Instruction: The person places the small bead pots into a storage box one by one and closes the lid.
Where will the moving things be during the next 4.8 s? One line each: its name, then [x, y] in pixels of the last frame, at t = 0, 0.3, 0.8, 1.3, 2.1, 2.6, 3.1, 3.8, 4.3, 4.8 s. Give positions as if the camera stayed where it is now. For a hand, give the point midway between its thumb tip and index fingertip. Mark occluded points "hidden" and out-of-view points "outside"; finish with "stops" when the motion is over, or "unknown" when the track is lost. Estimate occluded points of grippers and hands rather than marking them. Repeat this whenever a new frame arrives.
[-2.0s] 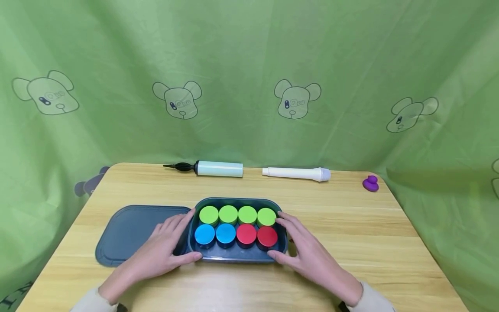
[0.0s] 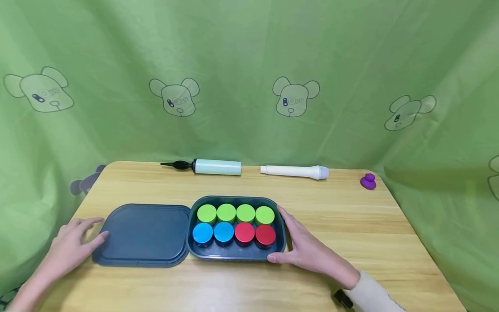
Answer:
dark blue storage box lid: [143, 234] [142, 235] [140, 234] [140, 229] [132, 221] [138, 215] [157, 214] [188, 209] [215, 211] [231, 211]
left hand: [121, 225] [121, 224] [118, 224] [115, 219] [101, 214] [108, 210] [127, 206] [157, 200] [182, 198] [198, 199]

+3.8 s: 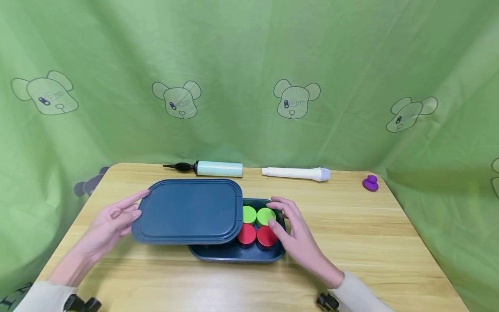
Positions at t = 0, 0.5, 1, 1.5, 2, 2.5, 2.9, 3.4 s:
dark blue storage box lid: [189, 211] [216, 212] [232, 212] [240, 205] [244, 198] [243, 212] [238, 219] [238, 225]
left hand: [159, 201] [183, 200] [200, 200] [205, 197] [205, 201] [204, 201] [210, 210] [211, 217]
right hand: [279, 211] [277, 204] [290, 208] [302, 200] [307, 204] [305, 211] [297, 214] [289, 216]

